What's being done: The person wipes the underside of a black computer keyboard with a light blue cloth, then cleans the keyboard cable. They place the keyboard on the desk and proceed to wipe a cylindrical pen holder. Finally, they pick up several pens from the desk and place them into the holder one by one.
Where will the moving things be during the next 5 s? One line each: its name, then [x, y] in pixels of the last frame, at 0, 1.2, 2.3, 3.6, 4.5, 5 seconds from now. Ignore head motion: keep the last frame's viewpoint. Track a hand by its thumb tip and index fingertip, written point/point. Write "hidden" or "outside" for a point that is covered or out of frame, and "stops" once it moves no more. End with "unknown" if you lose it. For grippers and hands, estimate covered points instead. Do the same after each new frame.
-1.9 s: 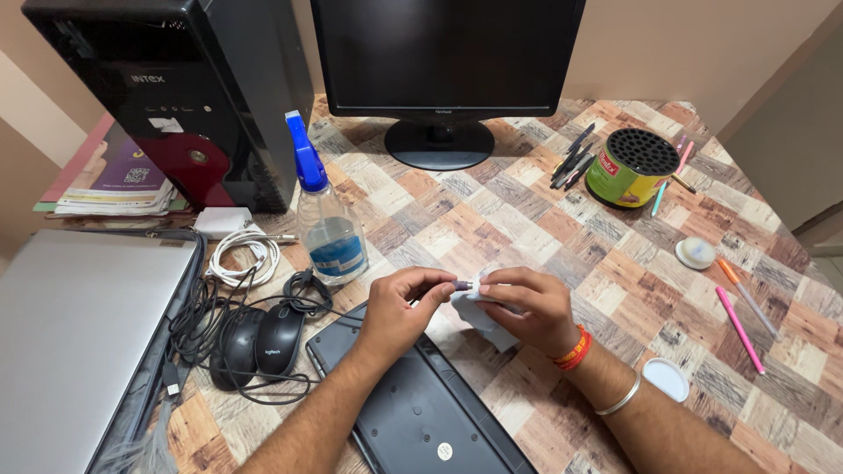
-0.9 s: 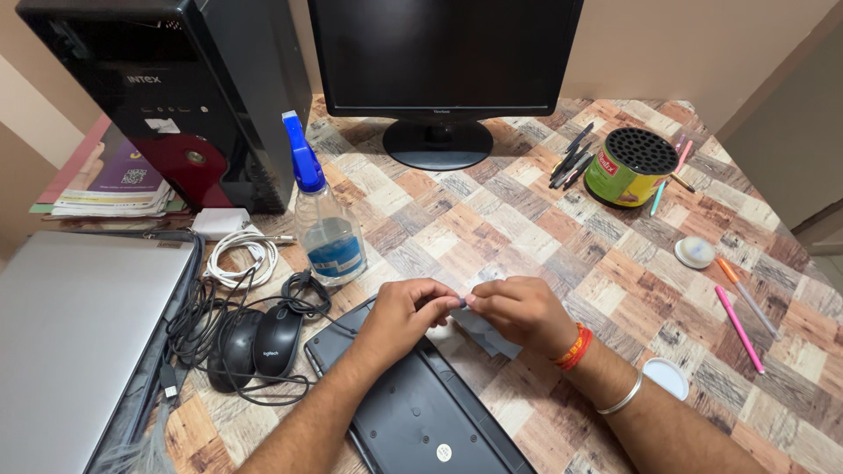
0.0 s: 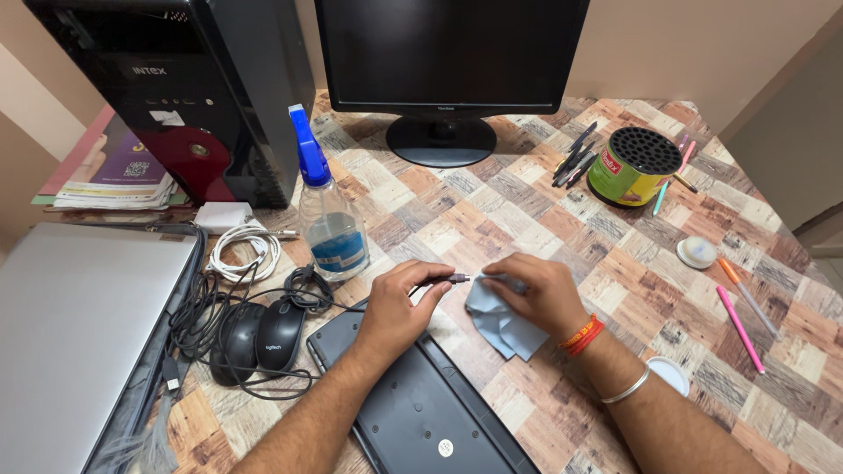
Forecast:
black computer keyboard: [421, 408] [462, 358] [484, 348] [535, 174] [478, 330] [497, 373]
black keyboard cable with purple plug: [457, 278] [447, 283] [419, 268] stops
light blue cloth: [503, 320] [542, 259] [527, 272] stops
left hand: [448, 285]/[450, 270] [468, 333]/[456, 310] [476, 353]/[454, 314] [479, 216]/[423, 192] [313, 346]/[354, 350] [352, 383]/[373, 406]
right hand: [486, 285]/[488, 274] [506, 305]/[498, 275] [514, 363]/[512, 329] [601, 168]/[576, 157] [476, 280]/[462, 273] [450, 327]/[458, 308]

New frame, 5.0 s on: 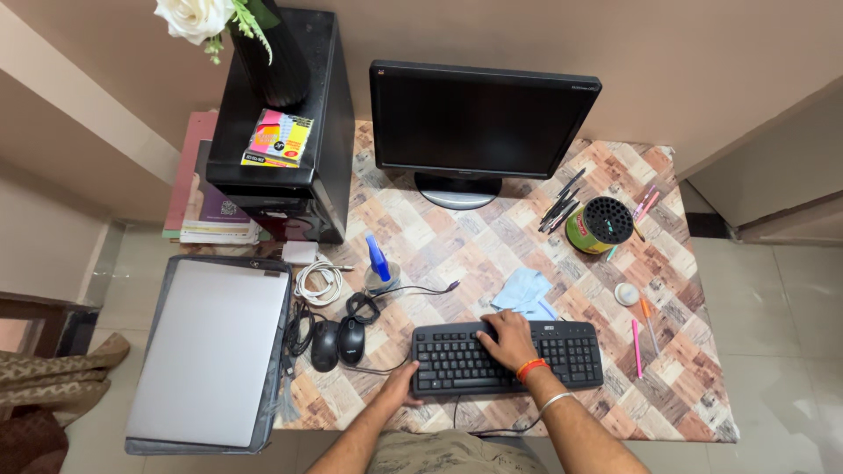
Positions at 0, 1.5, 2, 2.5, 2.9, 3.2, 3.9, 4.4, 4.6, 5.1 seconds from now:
clear spray bottle with blue nozzle: [381, 270] [381, 270] [415, 270] [511, 290] [583, 307] [620, 312] [702, 333] [737, 376] [742, 378] [715, 369]
left hand: [416, 359]/[427, 368] [380, 308]/[343, 277] [392, 288]/[400, 251] [493, 299]/[506, 263] [583, 319]/[585, 285] [629, 327]/[621, 293] [723, 350]/[706, 315] [774, 408]/[727, 362] [781, 409]/[729, 361] [740, 394]/[696, 352]
right hand: [479, 334]/[484, 318] [402, 304]/[424, 231] [404, 278]/[415, 236] [501, 291]/[523, 255] [576, 312]/[596, 278] [617, 321]/[629, 283] [697, 342]/[710, 306] [738, 398]/[737, 348] [738, 397]/[733, 346] [714, 393]/[707, 339]

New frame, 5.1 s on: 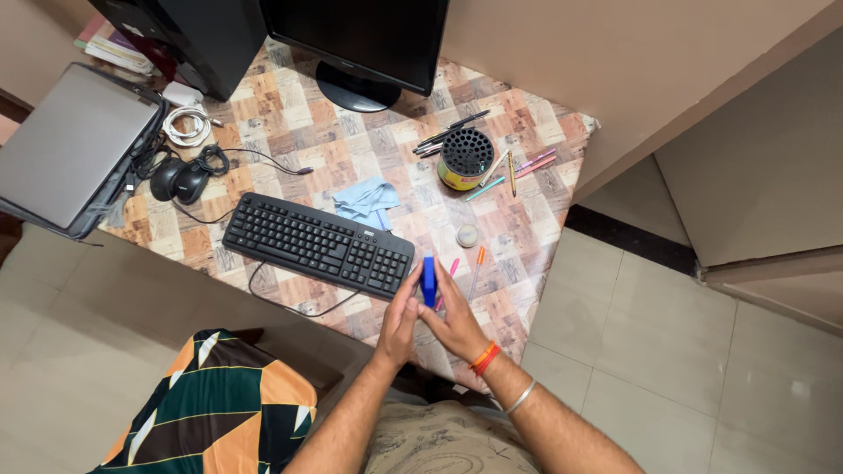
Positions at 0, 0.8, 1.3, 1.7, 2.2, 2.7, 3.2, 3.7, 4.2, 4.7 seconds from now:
clear spray bottle with blue nozzle: [428, 286] [443, 278] stops
yellow-green cylindrical pen holder: [465, 159] [465, 159] [465, 159] [465, 159] [465, 159] [465, 159] [465, 164] [460, 205] [484, 243] [505, 276]
bright pink pen: [448, 280] [448, 280] [448, 280] [459, 268] [508, 284] [519, 270] stops
pen with orange cap: [477, 270] [477, 270] [477, 270] [483, 263] [502, 279] [516, 261] stops
left hand: [413, 298]/[419, 266] [402, 319]/[399, 312] [483, 315]/[466, 290] [483, 294]/[465, 270] [498, 300]/[483, 279] [509, 273]/[483, 256] [494, 238]/[458, 223] [496, 232]/[448, 217] [508, 260]/[465, 236] [531, 289]/[481, 272]
right hand: [420, 309]/[437, 259] [464, 304]/[462, 274] [482, 318]/[472, 283] [494, 282]/[493, 266] [514, 285]/[498, 271] [513, 238]/[508, 211] [481, 181]/[476, 125] [476, 187]/[456, 161] [475, 221]/[451, 199] [462, 290]/[410, 243]

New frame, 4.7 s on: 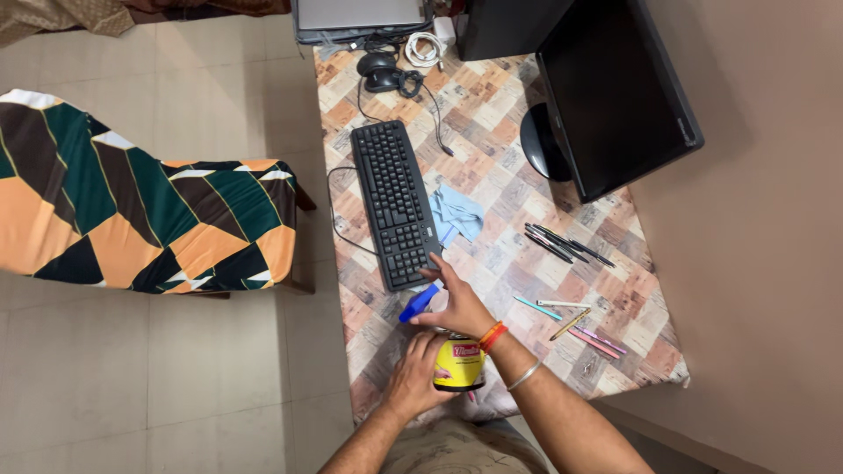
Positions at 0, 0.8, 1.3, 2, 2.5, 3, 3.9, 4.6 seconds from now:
clear spray bottle with blue nozzle: [424, 304] [506, 288] [482, 325] [494, 329] [491, 341] [486, 341] [532, 276] [534, 279]
yellow-green cylindrical pen holder: [457, 363] [450, 294] [430, 307] [429, 310] [450, 307] [436, 317] [452, 311] [446, 314]
left hand: [454, 392]/[444, 333] [454, 323]/[429, 270] [436, 339]/[410, 285] [431, 340]/[414, 279] [449, 338]/[431, 281] [442, 348]/[417, 291] [459, 342]/[444, 287] [450, 341]/[436, 285]
right hand: [415, 321]/[432, 252] [493, 288]/[488, 283] [468, 333]/[468, 317] [479, 333]/[485, 326] [474, 345]/[481, 338] [468, 349]/[471, 338] [521, 273]/[531, 246] [476, 299]/[475, 294]

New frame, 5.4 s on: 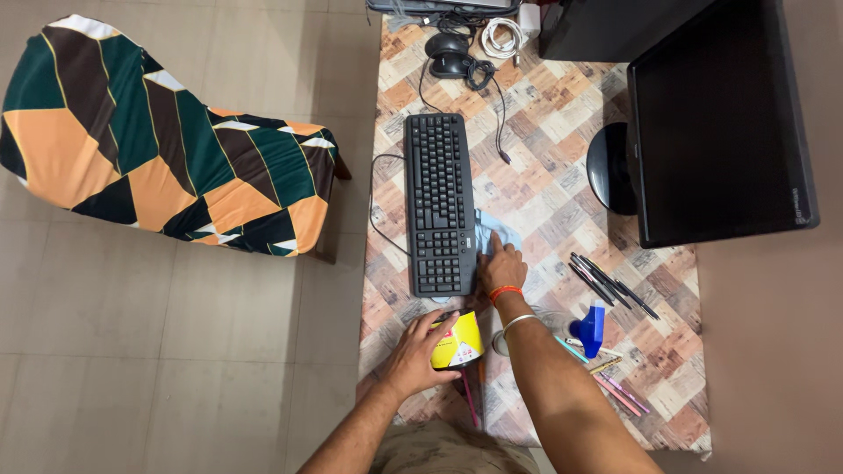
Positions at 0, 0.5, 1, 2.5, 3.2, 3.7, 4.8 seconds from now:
light blue cloth: [495, 236] [491, 239] [447, 316] [442, 314] [447, 319] [440, 336] [437, 349]
yellow-green cylindrical pen holder: [454, 340] [451, 339] [440, 349] [415, 350] [420, 355] [421, 361] [418, 331]
left hand: [455, 379]/[455, 313] [452, 376]/[442, 309] [443, 374]/[432, 314] [414, 388]/[390, 331] [425, 382]/[404, 321] [423, 391]/[406, 319] [416, 331]/[406, 314]
right hand: [481, 256]/[494, 233] [501, 245]/[509, 243] [483, 305]/[467, 290] [447, 324]/[440, 315] [446, 325]/[440, 310] [445, 351]/[439, 332] [453, 383]/[436, 348]

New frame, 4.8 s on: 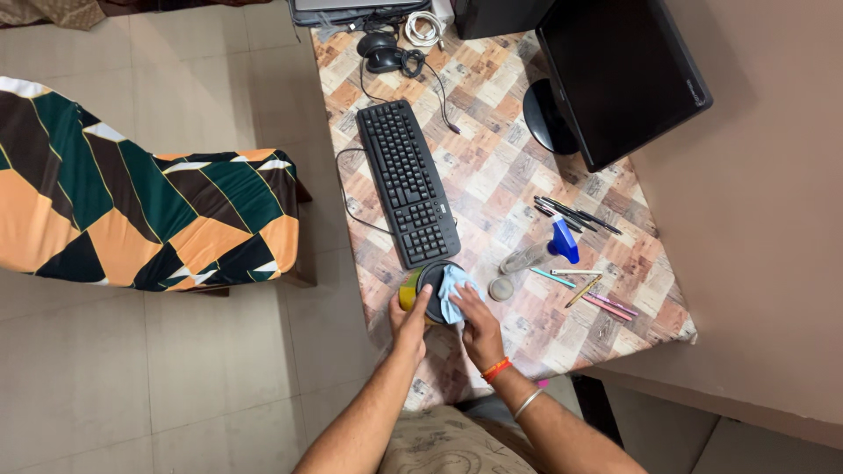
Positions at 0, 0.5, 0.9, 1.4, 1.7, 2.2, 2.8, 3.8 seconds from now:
light blue cloth: [454, 294] [481, 312] [498, 285] [451, 310] [448, 297] [447, 316] [448, 289] [543, 293]
yellow-green cylindrical pen holder: [429, 291] [437, 292] [448, 304] [447, 303] [445, 311] [447, 301] [442, 304] [456, 303]
left hand: [428, 290]/[413, 281] [449, 324]/[414, 277] [442, 351]/[447, 318] [448, 338]/[419, 272] [451, 342]/[415, 272] [442, 333]/[413, 271] [453, 337]/[408, 270] [471, 335]/[432, 280]
right hand: [475, 323]/[452, 295] [484, 316]/[475, 305] [500, 293]/[505, 270] [456, 335]/[440, 319] [450, 313]/[434, 304] [457, 345]/[439, 332] [468, 299]/[444, 289] [500, 329]/[503, 308]

